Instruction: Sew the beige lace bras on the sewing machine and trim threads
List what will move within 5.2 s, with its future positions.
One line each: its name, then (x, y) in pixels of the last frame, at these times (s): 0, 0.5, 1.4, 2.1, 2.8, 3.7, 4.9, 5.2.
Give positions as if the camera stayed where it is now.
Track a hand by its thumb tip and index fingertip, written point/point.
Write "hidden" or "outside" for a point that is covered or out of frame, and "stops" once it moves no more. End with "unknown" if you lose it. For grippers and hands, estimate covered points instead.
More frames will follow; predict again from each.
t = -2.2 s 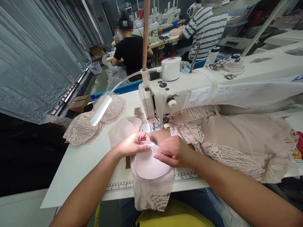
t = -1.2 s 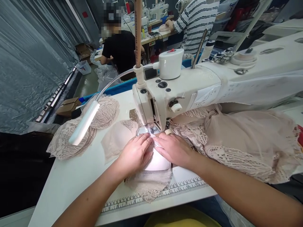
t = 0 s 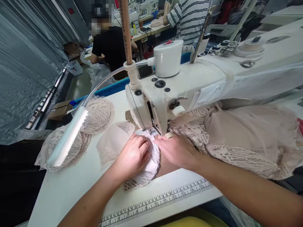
beige lace bra with padded cups: (147, 163) (144, 160) (144, 161) (127, 136) (124, 135) (124, 134) (127, 135) (126, 135)
left hand: (149, 151)/(152, 146) (146, 148)/(149, 143) (148, 150)/(155, 142) (147, 147)/(153, 139) (146, 144)/(150, 137) (150, 152)/(153, 139) (145, 149)/(144, 154) (147, 158)/(153, 154)
right hand: (162, 143)/(160, 148) (162, 144)/(158, 147) (160, 142)/(155, 143) (160, 141)/(154, 140) (160, 142)/(153, 140) (161, 144)/(153, 141) (161, 152)/(154, 152) (162, 158)/(155, 158)

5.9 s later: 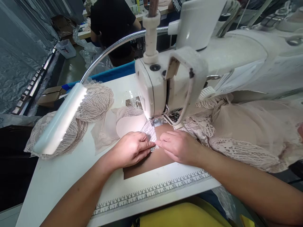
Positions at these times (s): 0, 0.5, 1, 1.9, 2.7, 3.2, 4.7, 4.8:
beige lace bra with padded cups: (127, 125) (125, 123) (124, 121) (121, 119) (123, 135) stops
left hand: (151, 149)/(156, 144) (151, 140)/(155, 132) (150, 138)/(155, 131) (145, 132)/(150, 126) (151, 155)/(154, 145) (149, 140)/(151, 144) (154, 144)/(155, 136) (154, 143)/(154, 134)
right hand: (163, 145)/(159, 146) (163, 145)/(161, 146) (166, 138)/(161, 140) (164, 134)/(155, 131) (163, 134)/(161, 136) (163, 135)/(156, 135) (161, 142)/(164, 147) (161, 142)/(164, 147)

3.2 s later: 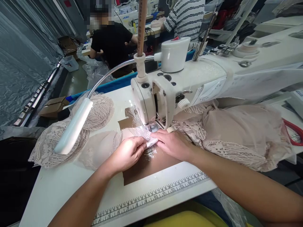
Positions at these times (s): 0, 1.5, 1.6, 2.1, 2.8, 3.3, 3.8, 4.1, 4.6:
left hand: (146, 145)/(149, 148) (152, 148)/(152, 141) (152, 148)/(152, 140) (152, 147)/(153, 136) (152, 146)/(153, 135) (151, 147)/(153, 135) (151, 147)/(152, 136) (148, 146)/(151, 139) (142, 144)/(149, 135)
right hand: (160, 140)/(154, 140) (158, 147)/(161, 151) (158, 146)/(162, 151) (158, 145)/(162, 151) (159, 146)/(162, 151) (158, 145)/(161, 150) (158, 145)/(159, 148) (162, 145)/(157, 147) (162, 143)/(155, 141)

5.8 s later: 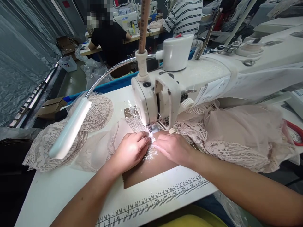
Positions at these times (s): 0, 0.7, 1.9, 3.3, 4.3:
beige lace bra with padded cups: (116, 137) (115, 136) (130, 162) (148, 185) (146, 184)
small metal thread snips: hidden hidden hidden (164, 149) (159, 153)
left hand: (148, 145)/(150, 140) (146, 142)/(149, 133) (159, 192)/(167, 189) (153, 160)/(153, 158) (152, 161)/(156, 158)
right hand: (156, 144)/(159, 148) (155, 145)/(152, 141) (193, 156)/(176, 146) (156, 152)/(164, 159) (156, 159)/(151, 157)

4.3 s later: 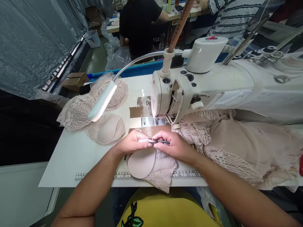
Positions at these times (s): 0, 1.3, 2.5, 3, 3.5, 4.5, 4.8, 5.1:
beige lace bra with padded cups: (143, 160) (147, 152) (146, 152) (145, 151) (146, 152) (146, 153) (146, 151) (147, 148)
small metal thread snips: (160, 142) (165, 135) (164, 135) (163, 136) (163, 135) (162, 139) (159, 138) (163, 135)
left hand: (152, 145)/(156, 145) (144, 134)/(141, 138) (138, 134)/(142, 128) (146, 137)/(147, 130) (146, 136)/(146, 129) (153, 138)/(155, 131) (152, 137)/(155, 127) (150, 136)/(149, 125)
right hand: (156, 145)/(152, 142) (160, 137)/(158, 139) (161, 136)/(161, 140) (160, 138)/(156, 140) (162, 137)/(157, 139) (162, 138)/(161, 140) (162, 138)/(158, 135) (162, 137)/(158, 130)

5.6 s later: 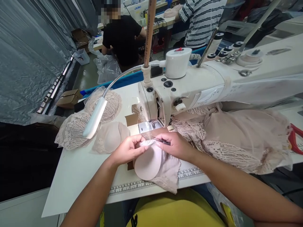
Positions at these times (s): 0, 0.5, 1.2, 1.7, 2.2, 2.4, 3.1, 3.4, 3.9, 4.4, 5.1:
small metal thread snips: (162, 141) (163, 136) (150, 146) (150, 145) (150, 146) (150, 146) (150, 145) (150, 145) (150, 145) (150, 145) (158, 141)
left hand: (148, 147)/(145, 148) (141, 149)/(140, 152) (144, 149)/(147, 154) (144, 148)/(148, 152) (145, 148)/(148, 154) (145, 147)/(148, 153) (143, 147)/(148, 150) (144, 148)/(148, 154) (144, 147)/(148, 153) (144, 146)/(146, 152) (143, 152)/(141, 153)
right hand: (158, 143)/(154, 144) (159, 138)/(156, 131) (154, 149)/(149, 140) (155, 149)/(149, 139) (154, 148)/(149, 140) (154, 149)/(150, 140) (154, 148)/(149, 140) (154, 148)/(149, 140) (154, 148)/(149, 139) (155, 149)/(149, 140) (155, 144)/(154, 129)

